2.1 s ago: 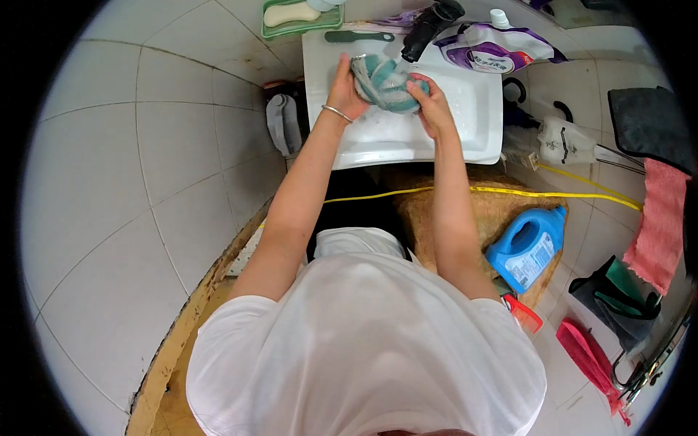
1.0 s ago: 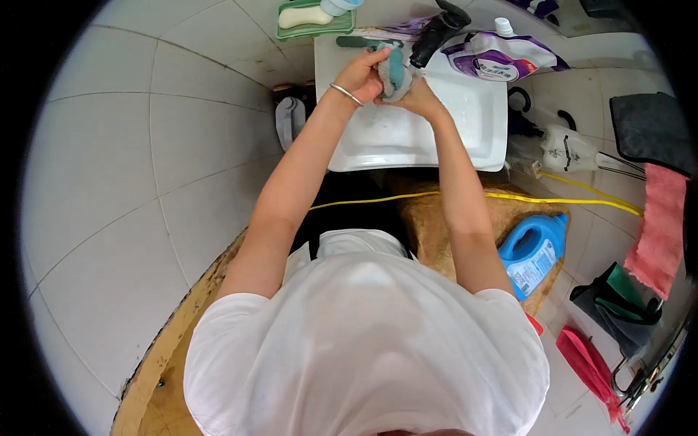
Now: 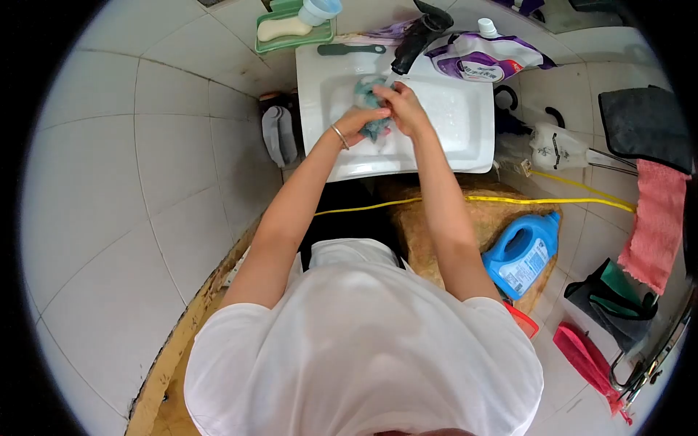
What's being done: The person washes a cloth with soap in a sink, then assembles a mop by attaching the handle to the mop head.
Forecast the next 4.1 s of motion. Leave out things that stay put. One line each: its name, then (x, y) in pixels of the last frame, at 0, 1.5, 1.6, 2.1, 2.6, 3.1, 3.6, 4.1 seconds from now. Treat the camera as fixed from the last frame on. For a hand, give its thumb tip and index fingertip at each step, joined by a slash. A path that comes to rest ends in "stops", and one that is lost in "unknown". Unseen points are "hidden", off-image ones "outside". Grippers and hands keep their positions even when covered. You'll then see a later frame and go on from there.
teal and white striped cloth: (373, 106) (393, 115) (393, 118) (381, 110) (379, 121) (386, 115) (391, 121) (388, 108)
left hand: (385, 104)/(389, 104) (404, 115)/(411, 120) (407, 127)/(406, 130) (391, 127)/(372, 111) (391, 152)/(394, 128) (372, 113)/(387, 94) (376, 124)/(384, 110) (384, 137)/(385, 101)
right hand: (377, 88)/(380, 85) (395, 91)/(393, 81) (383, 89)/(387, 88) (371, 104)/(384, 86) (404, 106)/(387, 93) (383, 134)/(388, 127) (390, 138)/(393, 125) (407, 109)/(401, 94)

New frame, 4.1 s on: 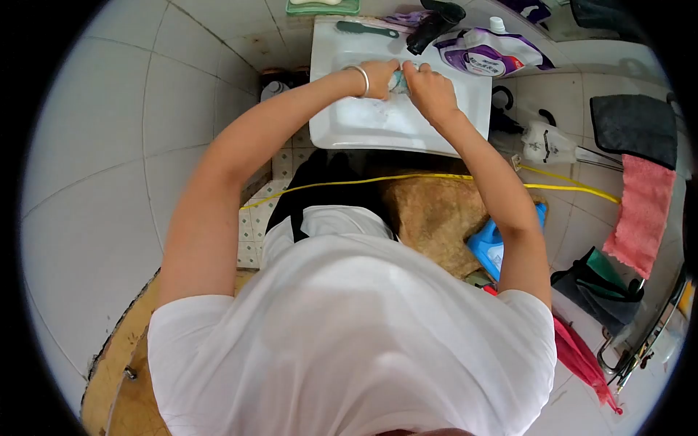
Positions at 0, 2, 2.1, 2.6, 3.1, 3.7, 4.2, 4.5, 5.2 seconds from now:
teal and white striped cloth: (398, 82) (365, 96) (358, 113) (184, 342) (141, 351) (105, 326) (83, 318) (75, 330) (91, 327)
left hand: (391, 106)/(396, 76) (369, 121)/(358, 92) (356, 159)/(341, 115) (177, 361)/(169, 346) (135, 368)/(131, 358) (105, 342)/(106, 340) (110, 342)/(107, 341) (103, 346)/(99, 345) (94, 349)/(93, 343)
right hand: (416, 84)/(412, 70) (396, 87)/(396, 83) (376, 112)/(374, 103) (193, 371)/(181, 348) (130, 358)/(128, 352) (86, 328)/(87, 328) (59, 319)/(60, 316) (51, 336)/(52, 333) (69, 308)/(68, 306)

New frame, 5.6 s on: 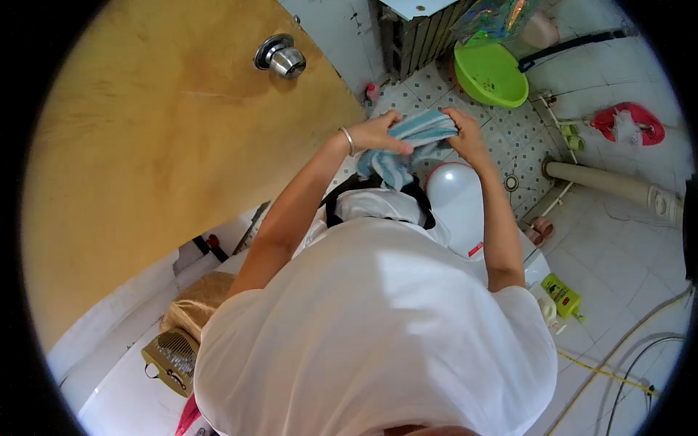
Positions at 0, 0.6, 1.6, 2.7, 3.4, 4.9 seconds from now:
teal and white striped cloth: (409, 142) (389, 50) (327, 18) (347, 38) (347, 38) hidden
sponge mop with metal handle: hidden hidden hidden (495, 367) (401, 372) hidden
left hand: (408, 148)/(412, 131) (364, 124)/(359, 114) (354, 136)/(356, 131) (489, 324)/(493, 318) outside unknown
right hand: (437, 133)/(438, 111) (365, 16)/(362, 17) (324, 23)/(341, 5) (505, 367)/(502, 367) (408, 346)/(409, 346) unknown

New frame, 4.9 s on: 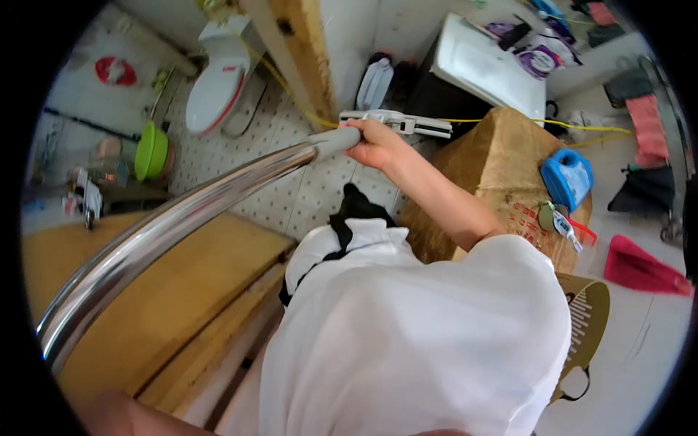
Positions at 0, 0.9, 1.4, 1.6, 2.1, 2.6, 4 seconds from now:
sponge mop with metal handle: hidden (527, 59) (554, 79) (567, 78) (563, 59) (568, 60) (546, 67)

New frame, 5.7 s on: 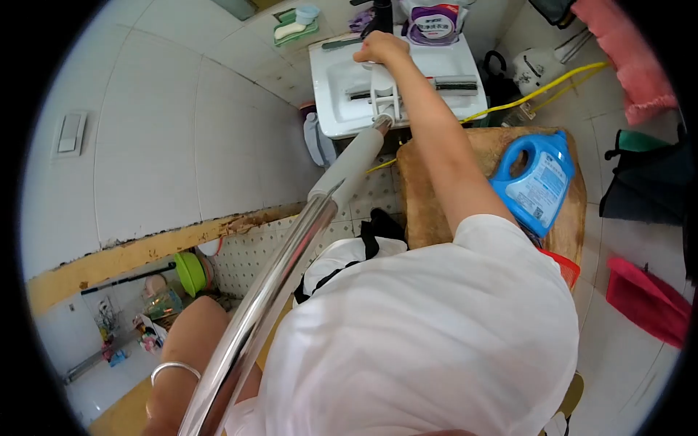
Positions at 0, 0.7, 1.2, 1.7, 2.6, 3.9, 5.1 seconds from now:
sponge mop with metal handle: (349, 169) (331, 194) (286, 240) (309, 212) (341, 214) (299, 194) (314, 199)
right hand: (356, 59)/(369, 48) (366, 78)/(382, 72) (344, 62)/(355, 72) (335, 89)/(347, 93) (354, 91)/(361, 95) (379, 155)/(378, 143) (345, 84)/(357, 94)

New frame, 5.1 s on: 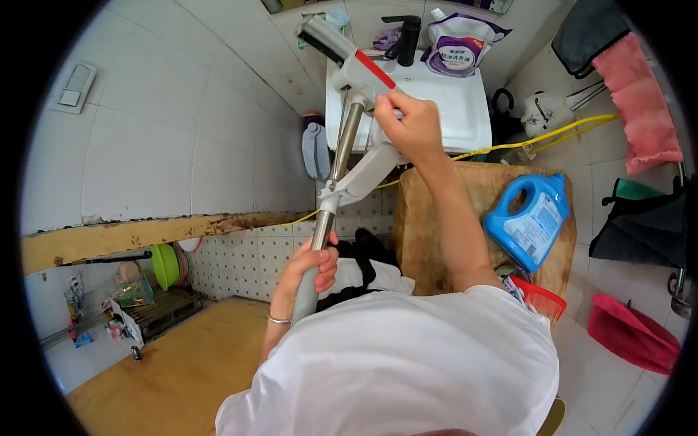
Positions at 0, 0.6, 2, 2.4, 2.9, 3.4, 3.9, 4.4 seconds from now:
sponge mop with metal handle: (327, 213) (329, 218) (353, 215) (352, 218) (331, 209) (331, 210) (350, 216) (350, 223)
black faucet with lever: (407, 39) (407, 39) (393, 42) (396, 29) (396, 29) (396, 29) (396, 29) (388, 27)
left hand: (327, 253)/(335, 242) (322, 250)/(335, 244) (358, 243)/(359, 240) (356, 245)/(358, 242) (338, 233)/(339, 230) (337, 233)/(338, 229) (355, 242)/(355, 239) (353, 246)/(357, 244)
right hand: (380, 100)/(387, 112) (337, 107)/(345, 115) (391, 14)/(384, 11) (372, 40)/(365, 39) (399, 59)/(396, 60) (408, 61)/(404, 60) (381, 44)/(383, 40) (368, 39)/(367, 25)

